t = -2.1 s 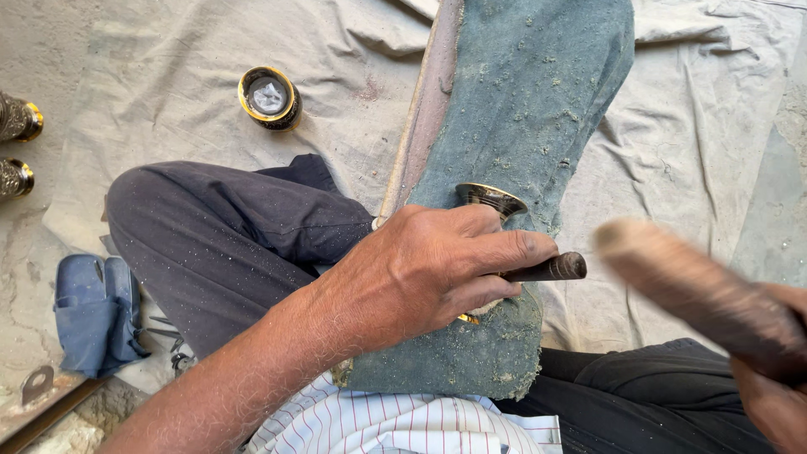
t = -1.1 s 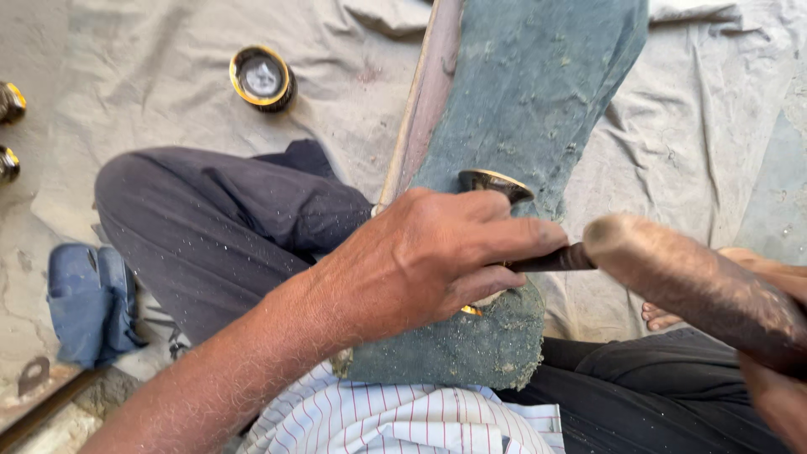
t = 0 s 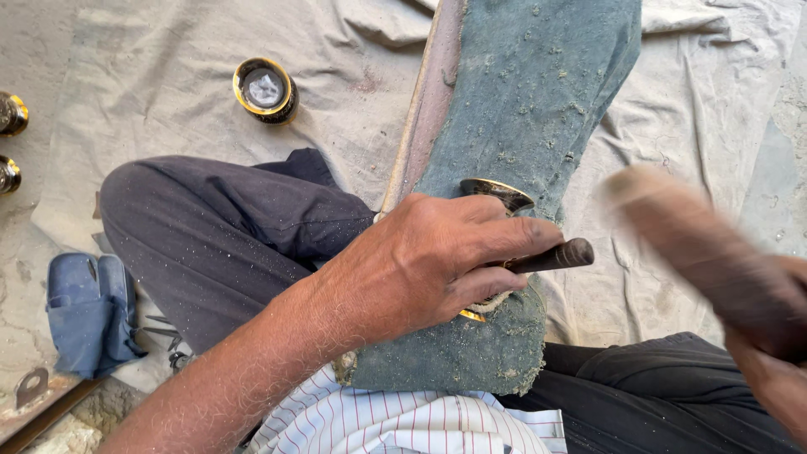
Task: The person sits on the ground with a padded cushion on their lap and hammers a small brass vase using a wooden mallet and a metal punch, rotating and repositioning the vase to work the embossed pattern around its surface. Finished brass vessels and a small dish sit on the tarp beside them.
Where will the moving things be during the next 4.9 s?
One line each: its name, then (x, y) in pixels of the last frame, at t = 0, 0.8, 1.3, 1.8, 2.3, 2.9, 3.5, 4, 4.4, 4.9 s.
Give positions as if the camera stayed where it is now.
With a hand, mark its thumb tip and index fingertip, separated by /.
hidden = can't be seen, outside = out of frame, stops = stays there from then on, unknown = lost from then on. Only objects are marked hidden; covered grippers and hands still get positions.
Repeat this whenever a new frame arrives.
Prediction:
wooden mallet stick: (712, 265) (733, 283) outside (717, 320) (759, 408) (672, 278) (791, 307) (671, 284) (798, 329) (758, 238)
dark metal punch: (550, 257) (541, 261) (548, 271) (540, 280) (547, 253) (547, 251) (547, 253) (535, 265) (526, 226) (544, 244)
left hand: (518, 295)/(557, 234) (518, 293)/(555, 237) (520, 297)/(568, 247) (512, 301)/(566, 254) (518, 286)/(551, 227) (519, 286)/(556, 224) (521, 286)/(560, 225) (520, 292)/(556, 249) (513, 270)/(534, 208) (518, 277)/(557, 220)
right hand: (727, 310)/(714, 308) (786, 323)/(757, 302) outside/(772, 310) (738, 341)/(757, 329) (710, 346)/(736, 333) (692, 338)/(720, 330) (680, 329)/(693, 299) (676, 335)/(700, 297) (746, 329)/(771, 300) (719, 322)/(737, 314)

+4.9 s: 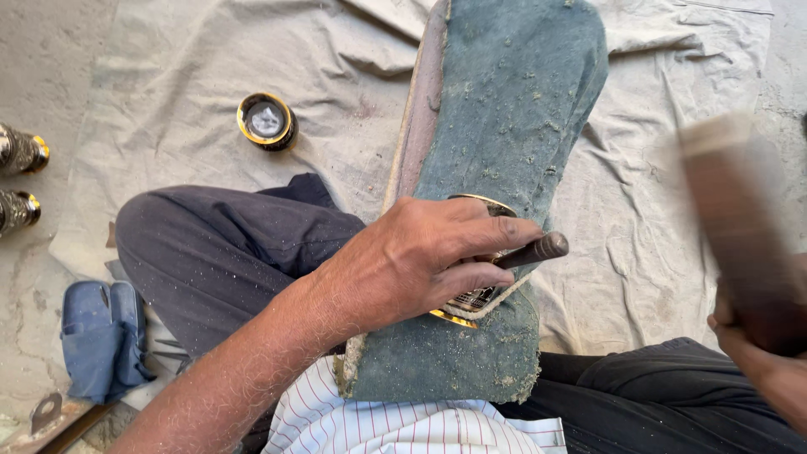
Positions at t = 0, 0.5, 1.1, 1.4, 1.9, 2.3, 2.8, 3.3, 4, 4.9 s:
wooden mallet stick: (746, 240) (728, 279) (716, 282) (779, 273) (788, 237) (781, 209) (727, 244) (798, 321) (797, 239) (787, 204)
dark metal punch: (530, 252) (534, 260) (540, 257) (539, 259) (527, 232) (534, 232) (533, 241) (538, 237) stops
left hand: (508, 284)/(541, 229) (510, 290)/(544, 239) (512, 293)/(546, 239) (508, 290)/(545, 238) (508, 270)/(531, 207) (512, 274)/(537, 212) stops
right hand: (717, 325)/(734, 315) (735, 325)/(739, 308) (739, 317)/(743, 294) (723, 313)/(745, 288) (732, 322)/(723, 306) (768, 306)/(742, 285) (754, 305)/(731, 293) (742, 308)/(737, 291) (738, 317)/(741, 298) (753, 301)/(752, 283)

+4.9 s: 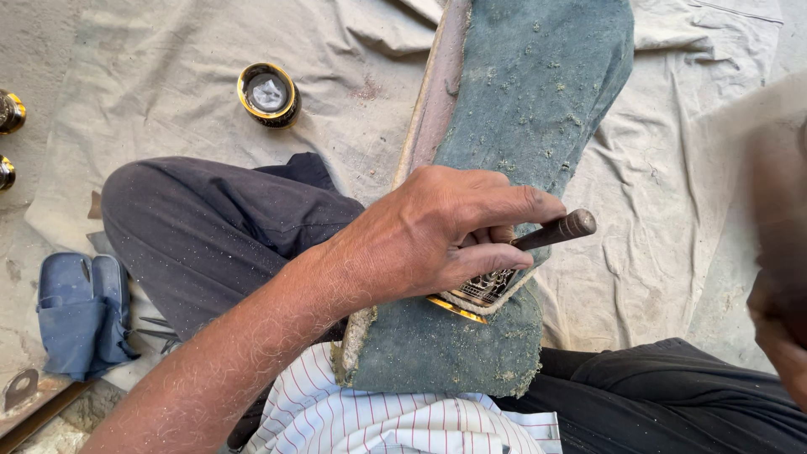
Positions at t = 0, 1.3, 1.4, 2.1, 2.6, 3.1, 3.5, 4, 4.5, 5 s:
wooden mallet stick: (782, 214) (763, 335) (782, 322) (744, 237) (785, 230) (794, 360) (766, 287) (761, 293) (638, 272) (619, 261)
dark metal punch: (552, 232) (545, 234) (543, 233) (538, 239) (538, 238) (537, 244) (536, 242) (552, 265) (535, 261) (246, 196)
left hand: (525, 272)/(558, 210) (518, 272)/(552, 209) (519, 272)/(555, 208) (518, 275)/(550, 214) (520, 278)/(555, 217) (514, 283)/(548, 224) (516, 280)/(537, 225) (524, 296)/(563, 243) (512, 284)/(539, 246) (247, 219)/(238, 189)
right hand: (740, 307)/(740, 290) (718, 307)/(744, 310) (710, 319)/(743, 326) (697, 328)/(721, 330) (710, 321)/(731, 337) (710, 331)/(737, 319) (683, 309)/(726, 254) (654, 338)/(688, 299) (634, 354)/(671, 332) (564, 337)/(585, 305)

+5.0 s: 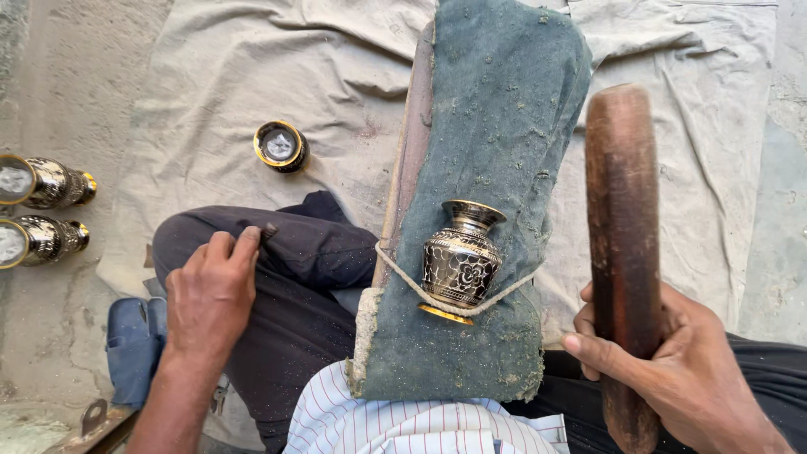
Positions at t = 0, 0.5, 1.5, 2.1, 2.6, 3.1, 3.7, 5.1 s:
wooden mallet stick: (624, 259) (601, 256) hidden (757, 229) (686, 96) (604, 239) (553, 248) (805, 195)
dark metal punch: (266, 233) (453, 207) (529, 241) (470, 220) (461, 221) (436, 228) (410, 238) (515, 221)
left hand: (269, 254)/(259, 228) (456, 246)/(455, 192) (508, 268)/(547, 221) (473, 256)/(473, 200) (472, 253)/(465, 200) (438, 260)/(433, 210) (415, 270)/(412, 223) (503, 262)/(527, 191)
right hand: (578, 340)/(598, 306) (552, 325)/(575, 301) (732, 320)/(750, 287) (686, 306)/(711, 240) (753, 191)/(734, 164) (578, 315)/(569, 260) (532, 330)/(525, 257) outside/(803, 260)

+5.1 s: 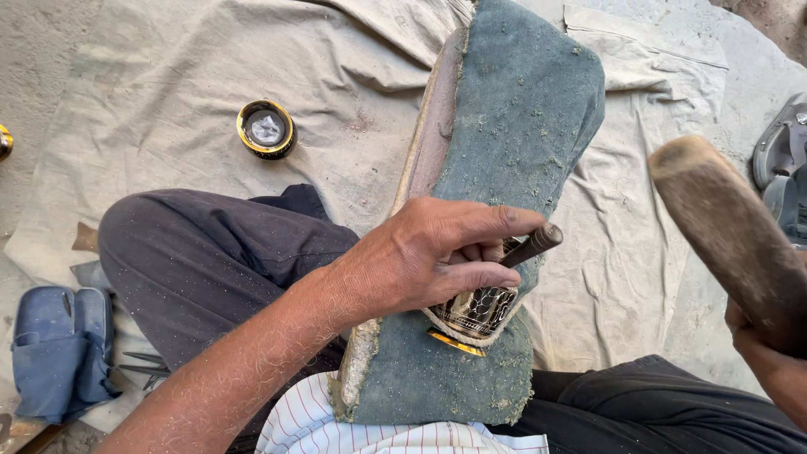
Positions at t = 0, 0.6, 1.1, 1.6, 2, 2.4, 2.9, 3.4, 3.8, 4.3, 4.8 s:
wooden mallet stick: (734, 240) (777, 229) (724, 262) (769, 245) (784, 232) (770, 240) (709, 265) (776, 225) (722, 250) (788, 237) outside
left hand: (511, 288)/(543, 221) (518, 290)/(549, 232) (521, 294)/(557, 230) (517, 292)/(549, 232) (517, 288)/(546, 229) (516, 288)/(550, 227) (518, 290)/(550, 226) (517, 288)/(554, 228) (514, 291)/(549, 226) stops
right hand: (729, 330)/(726, 295) (755, 332)/(739, 303) (756, 338)/(747, 314) (744, 333)/(746, 312) (743, 336)/(746, 306) (751, 324)/(746, 284) (748, 309)/(744, 273) (758, 313)/(764, 284) (755, 310)/(765, 281) (762, 313)/(772, 287) (757, 306)/(770, 265)

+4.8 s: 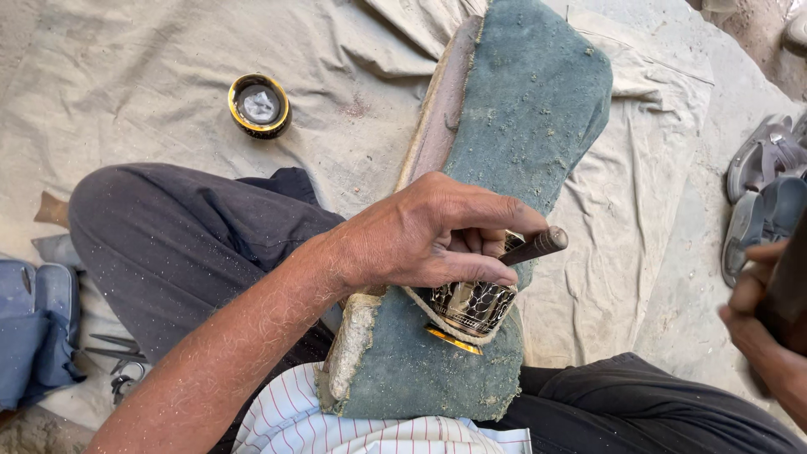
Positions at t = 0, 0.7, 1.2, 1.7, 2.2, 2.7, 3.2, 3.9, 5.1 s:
wooden mallet stick: (789, 290) (797, 246) (792, 259) (732, 251) (704, 270) (710, 231) (658, 252) (705, 270) (716, 338)
dark metal punch: (530, 248) (537, 239) (537, 241) (533, 241) (529, 241) (533, 227) (536, 239) (544, 245) (490, 263)
left hand: (511, 288)/(547, 227) (519, 279)/(556, 218) (518, 282)/(554, 218) (517, 279)/(556, 220) (513, 277)/(549, 218) (520, 273)/(535, 212) (517, 277)/(546, 215) (525, 282)/(560, 222) (494, 300)/(495, 243)
right hand: (726, 314)/(741, 276) (734, 309)/(743, 272) (727, 313)/(719, 272) (712, 316)/(720, 294) (719, 316)/(731, 304) (690, 313)/(704, 296) (692, 313)/(701, 286) (697, 318)/(705, 305) (664, 311)/(690, 300)

